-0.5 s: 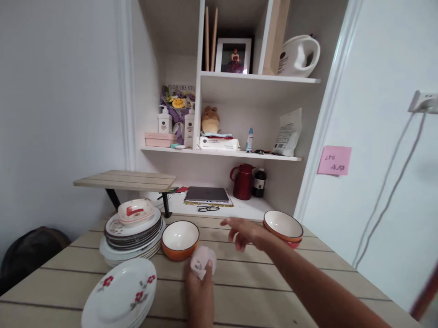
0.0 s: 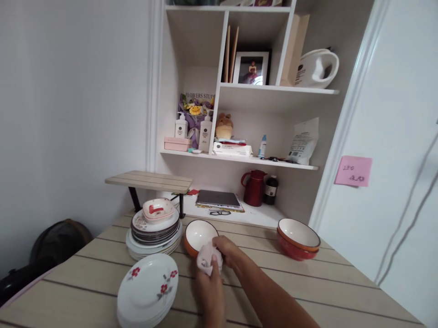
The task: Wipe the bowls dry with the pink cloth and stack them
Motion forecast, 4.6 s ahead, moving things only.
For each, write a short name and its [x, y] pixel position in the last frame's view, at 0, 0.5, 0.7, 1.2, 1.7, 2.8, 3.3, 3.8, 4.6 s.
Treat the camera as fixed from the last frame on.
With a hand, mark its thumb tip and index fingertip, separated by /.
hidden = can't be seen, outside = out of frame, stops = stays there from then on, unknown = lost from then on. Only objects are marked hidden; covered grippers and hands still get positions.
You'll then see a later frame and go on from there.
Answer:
orange bowl with white interior: [223, 249] [252, 260] [249, 265] [251, 264] [252, 269] [262, 262] [255, 268] [257, 270] [264, 274]
pink cloth: [209, 259] [233, 272] [233, 282] [232, 279] [220, 256] [257, 277] [263, 292] [256, 288] [257, 294]
left hand: [214, 254]/[210, 255] [234, 256]/[224, 251] [235, 260]/[229, 263] [230, 255]/[225, 259] [217, 262]/[214, 252] [238, 290]/[247, 256] [262, 297]/[261, 278] [257, 320]/[264, 278] [252, 298]/[263, 294]

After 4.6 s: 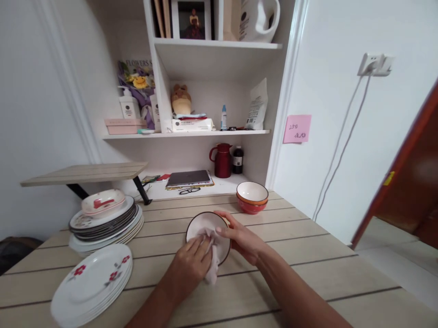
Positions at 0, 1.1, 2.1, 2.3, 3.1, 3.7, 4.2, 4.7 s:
orange bowl with white interior: [208, 238] [204, 236] [210, 241] [194, 233] [194, 235] [219, 246] [193, 236] [219, 246]
pink cloth: [211, 254] [213, 254] [216, 260] [207, 250] [204, 250] [223, 261] [207, 249] [222, 257]
left hand: [206, 259]/[216, 252] [208, 258]/[215, 249] [210, 262]/[218, 256] [197, 252]/[206, 242] [199, 253]/[207, 245] [220, 267]/[224, 265] [207, 251]/[207, 247] [219, 264]/[222, 264]
right hand: [215, 230]/[213, 216] [220, 231]/[214, 208] [223, 231]/[211, 216] [213, 234]/[206, 213] [216, 239]/[207, 213] [224, 227]/[215, 221] [211, 232]/[205, 215] [223, 225]/[215, 221]

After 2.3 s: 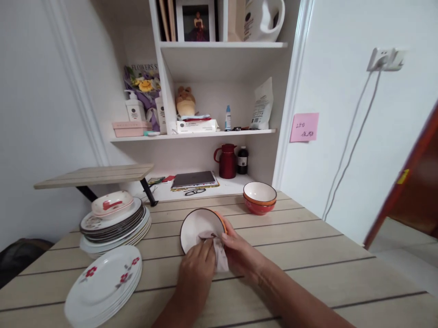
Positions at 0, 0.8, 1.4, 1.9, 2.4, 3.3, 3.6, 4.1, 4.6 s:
orange bowl with white interior: [203, 233] [204, 235] [229, 247] [202, 237] [229, 247] [231, 248] [210, 236] [222, 242] [209, 235]
pink cloth: [216, 251] [213, 251] [233, 263] [216, 250] [232, 258] [231, 259] [220, 253] [229, 260] [218, 251]
left hand: [206, 253]/[215, 243] [209, 254]/[216, 246] [230, 268]/[234, 267] [216, 253]/[216, 248] [229, 265]/[232, 265] [230, 266]/[233, 264] [211, 256]/[219, 249] [226, 264]/[232, 261] [213, 256]/[219, 248]
right hand: [223, 235]/[215, 213] [227, 240]/[216, 214] [234, 228]/[224, 221] [221, 232]/[214, 215] [232, 225]/[223, 222] [234, 232]/[224, 220] [225, 235]/[219, 213] [230, 232]/[222, 220] [221, 236]/[217, 213]

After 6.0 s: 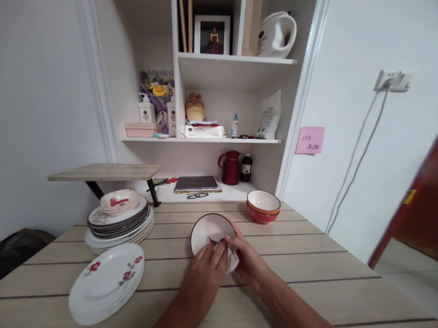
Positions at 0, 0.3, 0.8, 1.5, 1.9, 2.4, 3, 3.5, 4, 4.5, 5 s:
orange bowl with white interior: [214, 239] [235, 254] [213, 240] [232, 255] [215, 239] [224, 248] [214, 240] [224, 252] [224, 252] [212, 243] [228, 253]
pink cloth: [224, 251] [237, 263] [217, 252] [234, 263] [219, 247] [231, 256] [218, 248] [230, 258] [227, 258] [222, 250] [230, 260]
left hand: [220, 262]/[229, 250] [233, 273]/[236, 271] [215, 261]/[221, 253] [228, 270]/[233, 268] [215, 257]/[222, 250] [227, 272]/[239, 261] [213, 259]/[220, 254] [229, 274]/[236, 267] [227, 275]/[226, 270] [230, 269]/[232, 250] [224, 269]/[228, 267]
right hand: [225, 236]/[221, 220] [238, 236]/[228, 226] [230, 240]/[222, 217] [240, 238]/[228, 225] [232, 233]/[227, 215] [230, 238]/[225, 223] [233, 237]/[223, 216] [232, 246]/[223, 226] [237, 234]/[224, 219] [224, 237]/[217, 230] [242, 232]/[227, 225]

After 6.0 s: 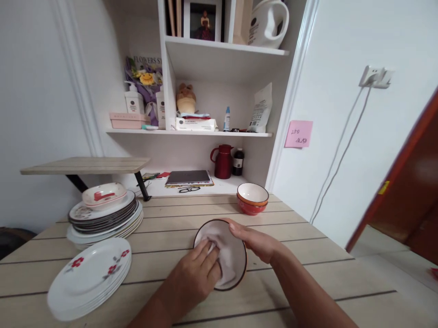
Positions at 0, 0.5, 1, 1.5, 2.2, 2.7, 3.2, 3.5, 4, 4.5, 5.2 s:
orange bowl with white interior: [220, 253] [203, 237] [201, 237] [223, 246] [219, 245] [218, 244] [225, 226] [227, 220] [230, 216] [226, 220] [173, 216]
pink cloth: [222, 256] [203, 241] [205, 237] [225, 251] [220, 247] [217, 248] [229, 279] [233, 284] [206, 272] [206, 268] [193, 267]
left hand: [217, 268]/[218, 266] [215, 255]/[214, 246] [214, 254]/[219, 241] [220, 264]/[224, 261] [221, 260]/[222, 258] [209, 255]/[214, 256] [232, 317]/[241, 270] [233, 298]/[241, 261] [189, 241]/[196, 220] [193, 236]/[204, 220] [187, 226]/[186, 223]
right hand: [228, 226]/[216, 222] [219, 219]/[216, 207] [207, 233]/[207, 213] [230, 230]/[220, 209] [229, 237]/[216, 217] [224, 229]/[220, 205] [233, 217]/[235, 206] [237, 212]/[236, 208] [242, 209]/[237, 207] [238, 208]/[232, 207] [193, 282]/[192, 251]

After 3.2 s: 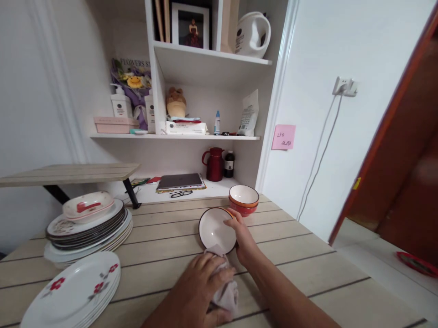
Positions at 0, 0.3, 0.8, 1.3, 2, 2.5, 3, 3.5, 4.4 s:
orange bowl with white interior: [218, 231] [221, 224] [223, 220] [220, 224] [166, 224] [185, 230] [196, 240] [207, 251] [204, 250]
pink cloth: [224, 284] [228, 290] [200, 279] [201, 276] [187, 277] [231, 217] [192, 260] [203, 234] [200, 242]
left hand: [228, 324]/[236, 274] [229, 304]/[236, 266] [183, 249]/[189, 227] [187, 243]/[198, 226] [180, 233]/[179, 231] [192, 241]/[193, 234] unknown
right hand: [226, 221]/[227, 210] [230, 216]/[229, 211] [234, 212]/[229, 210] [231, 211]/[225, 211] [188, 291]/[186, 259] [230, 210]/[231, 208] [190, 272]/[181, 265] [210, 224]/[202, 223] [204, 245]/[193, 248]

